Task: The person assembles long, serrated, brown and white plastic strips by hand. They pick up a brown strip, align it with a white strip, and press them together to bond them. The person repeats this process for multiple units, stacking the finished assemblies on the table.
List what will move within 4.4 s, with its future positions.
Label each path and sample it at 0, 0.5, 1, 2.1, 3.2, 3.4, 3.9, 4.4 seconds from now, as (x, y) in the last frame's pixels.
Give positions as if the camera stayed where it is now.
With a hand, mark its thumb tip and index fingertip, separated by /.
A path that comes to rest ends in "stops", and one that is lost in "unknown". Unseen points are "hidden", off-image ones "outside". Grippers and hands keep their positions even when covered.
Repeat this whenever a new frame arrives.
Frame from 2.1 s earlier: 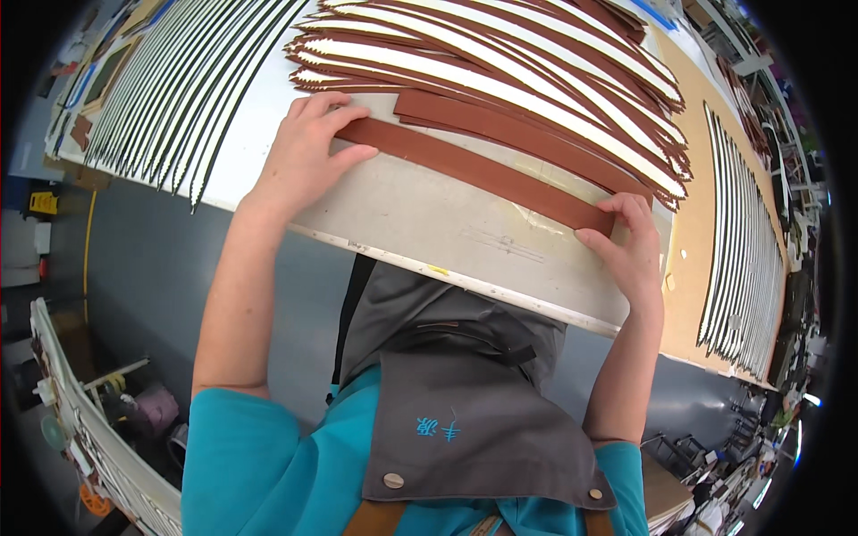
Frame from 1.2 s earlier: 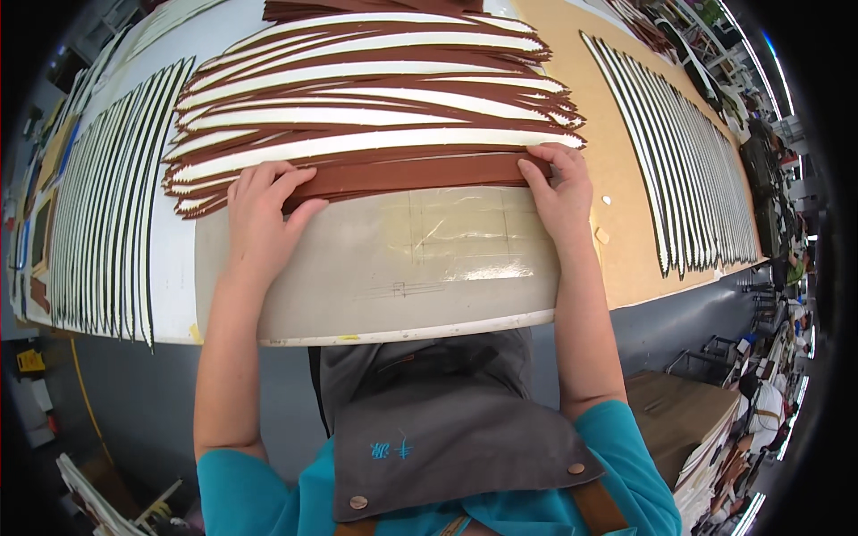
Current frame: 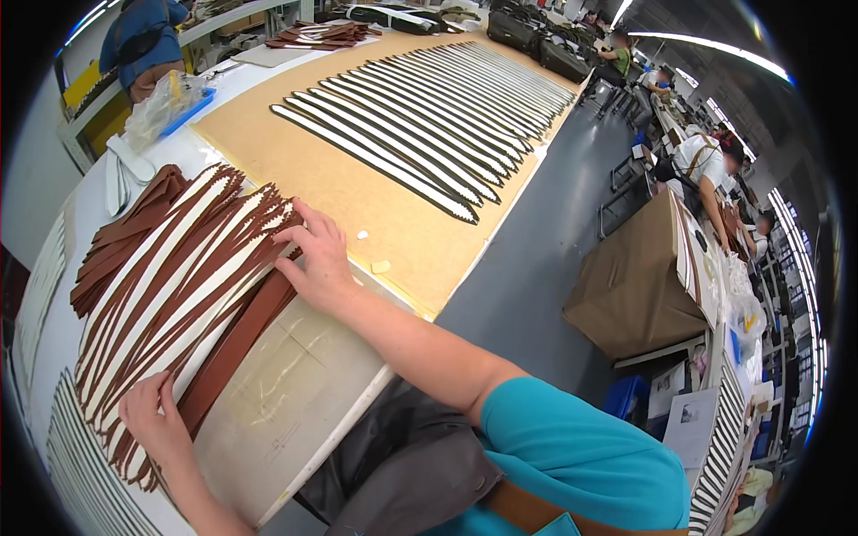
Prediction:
serrated brown and white strip: (214, 331) (228, 393) (266, 402) (269, 407) (278, 422) (278, 423) (278, 431) (276, 421)
left hand: (162, 382)/(160, 378) (178, 482)/(169, 470) (213, 465)/(208, 470) (218, 471)/(215, 475) (223, 483)/(209, 481) (222, 485)/(208, 483) (197, 523)/(182, 516) (223, 492)/(211, 483)
right hand: (280, 264)/(277, 238) (302, 342)/(307, 323) (315, 358)/(311, 343) (309, 351)/(308, 350) (340, 371)/(326, 360) (343, 377)/(326, 362) (338, 376)/(327, 362) (338, 386)/(324, 363)

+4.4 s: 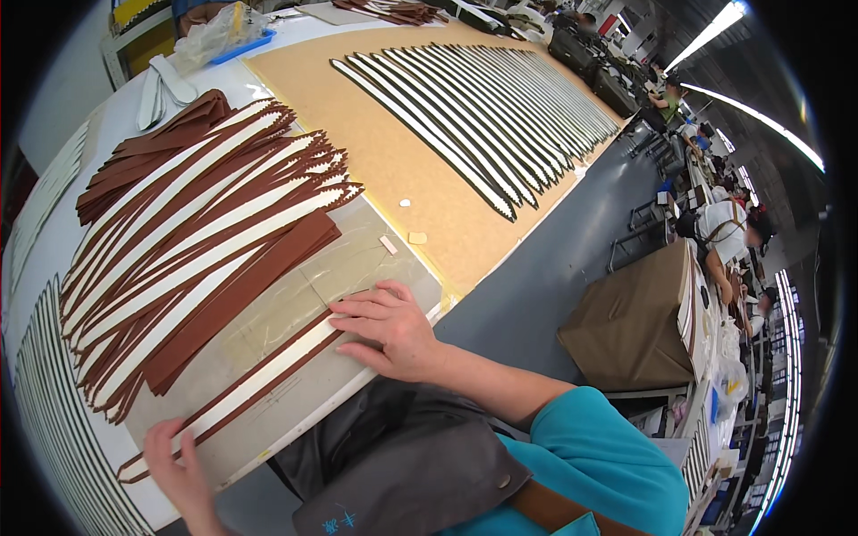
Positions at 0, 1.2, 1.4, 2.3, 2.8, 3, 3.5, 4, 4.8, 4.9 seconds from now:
serrated brown and white strip: (264, 375) (257, 364) (260, 351) (273, 337) (264, 342) (262, 342) (261, 340) (261, 345) (249, 347) (248, 348)
left hand: (194, 439)/(184, 428) (271, 406)/(259, 377) (282, 392)/(267, 358) (290, 380)/(278, 349) (292, 374)/(279, 344) (289, 371)/(276, 342) (290, 342)/(288, 326) (316, 320)/(320, 307) (315, 311)/(329, 295) (318, 309)/(331, 292)
right hand: (347, 349)/(338, 323) (365, 333)/(350, 307) (383, 306)/(373, 273) (383, 298)/(386, 254) (386, 295)/(388, 254) (386, 295)/(388, 254) (387, 293)/(389, 254) (388, 293)/(388, 251) (339, 279)/(334, 259) (336, 280)/(329, 266)

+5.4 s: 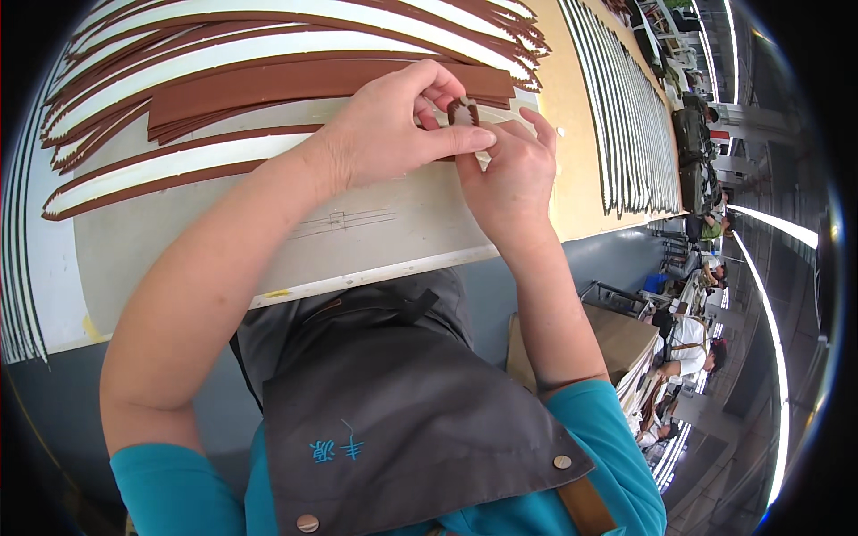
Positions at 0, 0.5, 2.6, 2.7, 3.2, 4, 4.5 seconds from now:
serrated brown and white strip: (295, 143) (296, 148) (274, 147) (272, 149) (306, 151) (308, 147) (319, 143)
left hand: (469, 142)/(456, 106) (418, 150)/(431, 125) (380, 135)/(386, 121) (381, 135)/(385, 121) (377, 144)/(382, 132) (366, 143)/(372, 129) (339, 141)/(356, 124)
right hand: (460, 142)/(462, 133) (436, 193)/(451, 148) (433, 198)/(435, 140) (433, 198)/(435, 140) (432, 205)/(435, 143) (440, 188)/(442, 143) (411, 186)/(421, 141)

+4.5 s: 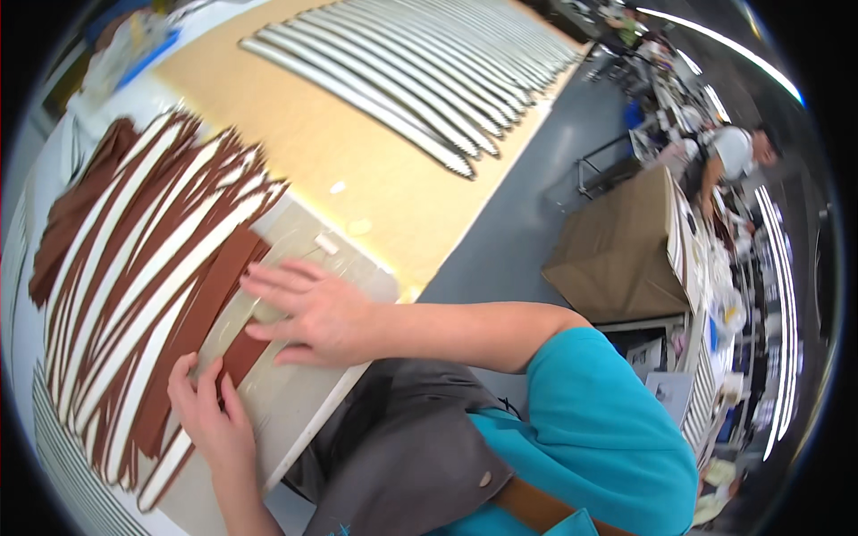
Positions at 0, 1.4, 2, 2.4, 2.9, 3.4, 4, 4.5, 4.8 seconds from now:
serrated brown and white strip: (208, 402) (205, 399) (204, 424) (204, 422) (202, 424) (199, 433) (204, 419) stops
left hand: (220, 380)/(217, 362) (228, 385)/(216, 372) (249, 379)/(233, 357) (246, 381)/(235, 356) (263, 389)/(253, 350) (260, 411)/(232, 385) (256, 421)/(226, 392) (252, 420)/(224, 387) (247, 414)/(227, 386)
right hand: (284, 361)/(255, 333) (265, 338)/(252, 310) (286, 337)/(273, 326) (290, 349)/(268, 326) (289, 374)/(262, 343) (304, 351)/(275, 325) (303, 357)/(275, 317) stops

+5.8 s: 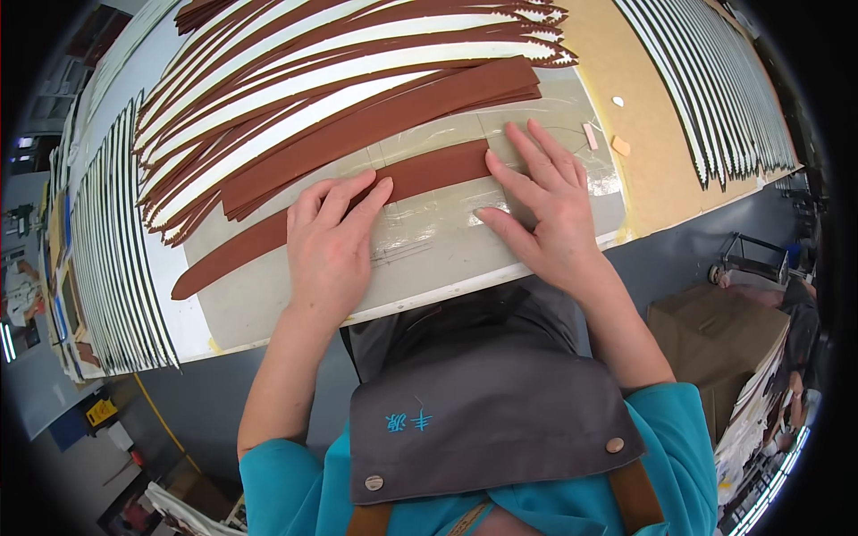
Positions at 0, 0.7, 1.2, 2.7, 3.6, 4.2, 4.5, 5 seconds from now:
small orange chalk piece: (621, 146) (621, 146) (621, 146) (621, 146) (397, 161) (393, 163) (393, 163) (394, 155)
left hand: (358, 217)/(384, 185) (373, 226)/(391, 187) (380, 224)/(391, 186) (375, 225)/(379, 188) (413, 222)/(401, 181) stops
right hand: (489, 213)/(491, 160) (482, 218)/(466, 164) (484, 218)/(466, 165) (617, 145)/(623, 123) (410, 141)/(419, 138) (415, 141)/(420, 140) (414, 143)/(418, 139) (416, 127)/(417, 116)

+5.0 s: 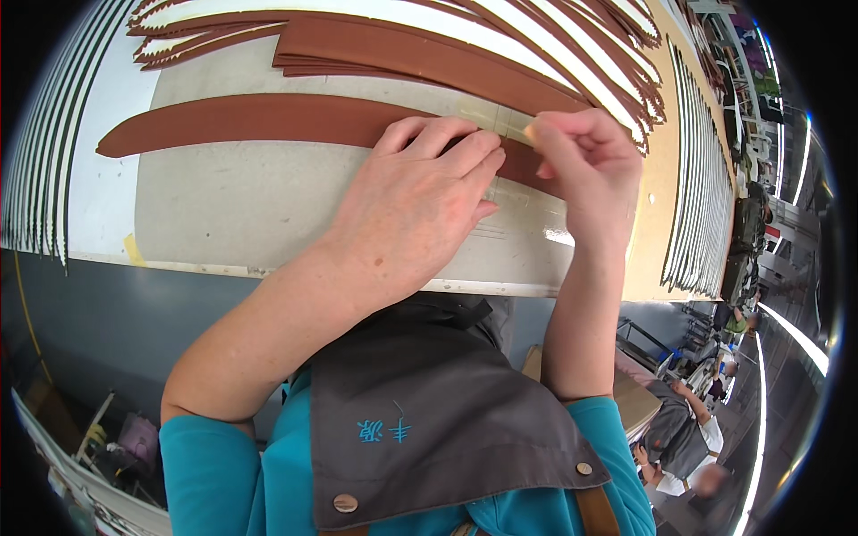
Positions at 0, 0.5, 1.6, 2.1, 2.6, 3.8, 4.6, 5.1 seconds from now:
small orange chalk piece: (531, 133) (533, 154) (583, 150) (565, 112) (522, 127) (510, 136) (513, 177) (504, 175)
right hand: (540, 118)/(542, 110) (542, 151)/(540, 131) (603, 159)/(597, 145) (566, 118)/(562, 95) (520, 128)/(519, 120) (518, 129)/(516, 132) (515, 168)/(520, 170) (506, 168)/(510, 170)

